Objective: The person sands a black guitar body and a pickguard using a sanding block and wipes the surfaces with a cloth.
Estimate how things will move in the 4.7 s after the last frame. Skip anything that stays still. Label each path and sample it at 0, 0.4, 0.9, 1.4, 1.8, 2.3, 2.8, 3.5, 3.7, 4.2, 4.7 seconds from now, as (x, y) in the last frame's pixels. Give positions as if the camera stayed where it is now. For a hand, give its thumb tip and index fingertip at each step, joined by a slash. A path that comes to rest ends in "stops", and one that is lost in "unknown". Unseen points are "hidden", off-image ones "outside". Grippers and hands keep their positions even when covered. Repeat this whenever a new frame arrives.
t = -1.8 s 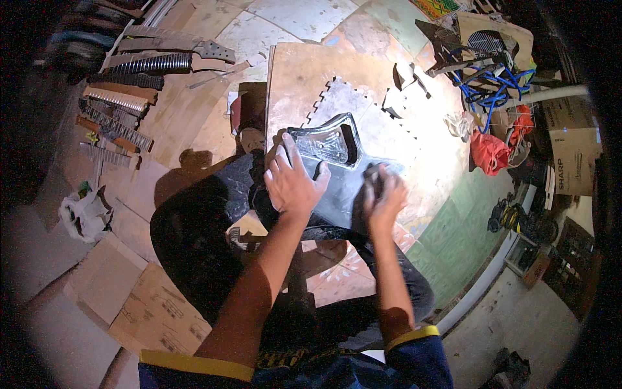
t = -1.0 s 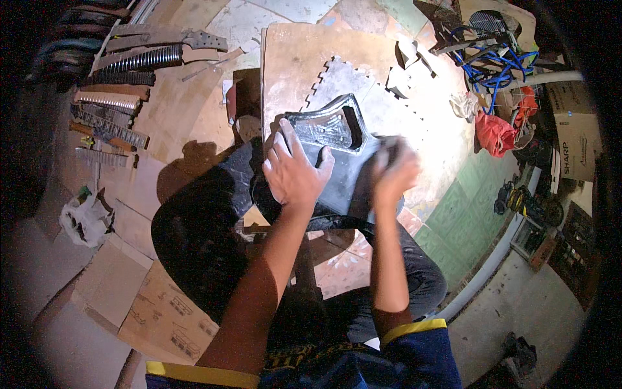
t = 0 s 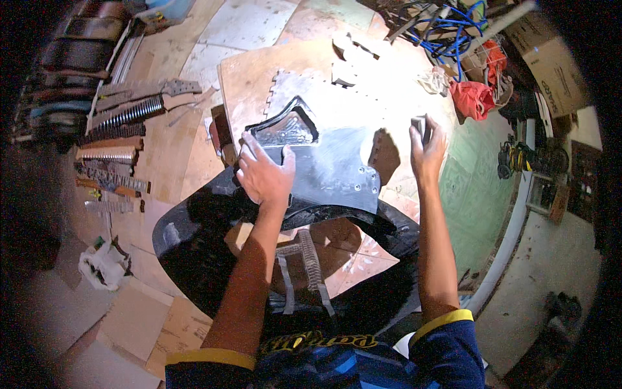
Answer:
black guitar body: (313, 175) (307, 172) (305, 165) (305, 165) (305, 165) (304, 160) (309, 144) (310, 141) (312, 155) (309, 169) (306, 182)
sanding block: (420, 128) (390, 205) (388, 197) (386, 194) (389, 193) (337, 207) (363, 156) (381, 126) (378, 134) (325, 182) (315, 136)
white foam puzzle mat: (321, 112) (321, 112) (321, 112) (321, 112) (321, 112) (321, 112) (338, 110) (342, 189) (348, 203) (360, 137) (360, 137)
left hand: (286, 149)/(245, 134) (342, 175)/(313, 141) (350, 135)/(328, 103) (343, 124)/(322, 97) (351, 187)/(361, 159) (243, 151)/(222, 146) (252, 142)/(239, 139) (273, 153)/(245, 145) (273, 177)/(244, 173) (277, 158)/(243, 139) (288, 154)/(255, 131)
right hand: (410, 130)/(424, 120) (383, 210)/(399, 194) (380, 201)/(395, 184) (376, 199)/(391, 181) (381, 195)/(397, 180) (334, 204)/(340, 186) (357, 157)/(365, 145) (377, 124)/(382, 118) (372, 134)/(378, 126) (324, 189)/(328, 168) (316, 155)/(313, 133)

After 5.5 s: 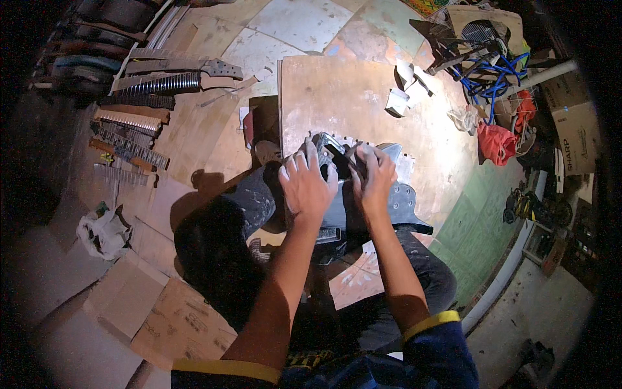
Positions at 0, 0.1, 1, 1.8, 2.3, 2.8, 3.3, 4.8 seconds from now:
sanding block: (360, 160) (358, 204) (355, 202) (354, 203) (360, 170) (361, 159) (371, 158) (370, 184)
right hand: (355, 172)/(361, 150) (356, 206)/(359, 188) (351, 211)/(355, 197) (352, 211)/(356, 197) (354, 178)/(362, 161) (354, 168)/(363, 153) (366, 161)/(378, 150) (363, 188)/(367, 171)

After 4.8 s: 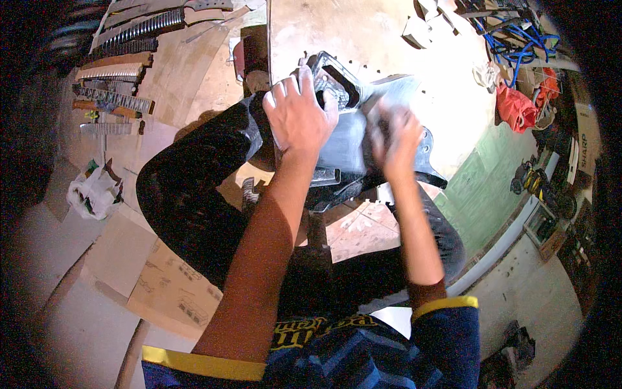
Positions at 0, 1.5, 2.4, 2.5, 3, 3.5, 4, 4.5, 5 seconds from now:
sanding block: (383, 122) (357, 158) (376, 144) (393, 95) (402, 93) (400, 134) (400, 169) (408, 164) (429, 133)
right hand: (374, 125)/(380, 106) (353, 171)/(360, 151) (372, 147)/(378, 135) (386, 102)/(400, 86) (394, 101)/(408, 86) (389, 139)/(405, 126) (391, 168)/(406, 157) (399, 162)/(415, 158) (420, 132)/(436, 128)

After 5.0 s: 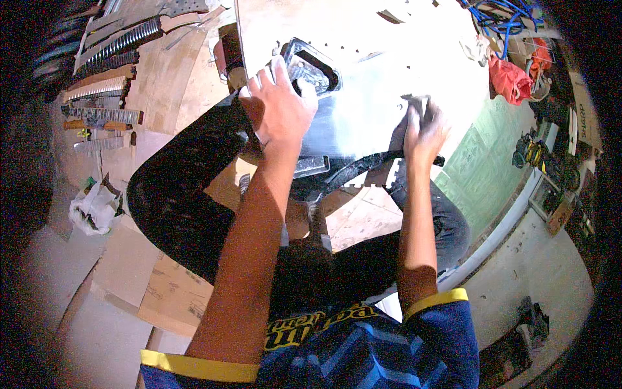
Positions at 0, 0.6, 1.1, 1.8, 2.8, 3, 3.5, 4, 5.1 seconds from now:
sanding block: (418, 109) (408, 152) (416, 122) (408, 137) (388, 71) (345, 136) (361, 108) (399, 65) (342, 87)
right hand: (408, 109)/(425, 103) (400, 140)/(415, 135) (409, 121)/(424, 119) (399, 136)/(413, 131) (380, 78)/(390, 63) (344, 145)/(343, 131) (360, 121)/(362, 105) (390, 66)/(405, 56) (331, 103)/(341, 85)

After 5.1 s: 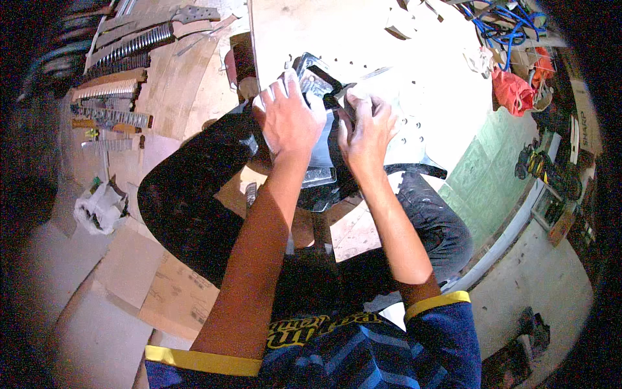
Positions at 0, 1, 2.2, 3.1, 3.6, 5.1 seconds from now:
black guitar body: (338, 136) (344, 124) stops
sanding block: (354, 101) (461, 159) (473, 176) (472, 175) (473, 176) (460, 175)
left hand: (315, 95)/(286, 68) (380, 176)/(376, 143) (354, 83)/(344, 58) (364, 182)/(375, 148) (363, 146)/(356, 110) (370, 178)/(380, 151)
right hand: (343, 116)/(352, 98) (455, 163)/(468, 150) (467, 179)/(481, 167) (466, 177)/(480, 166) (467, 178)/(482, 168) (456, 178)/(473, 166)

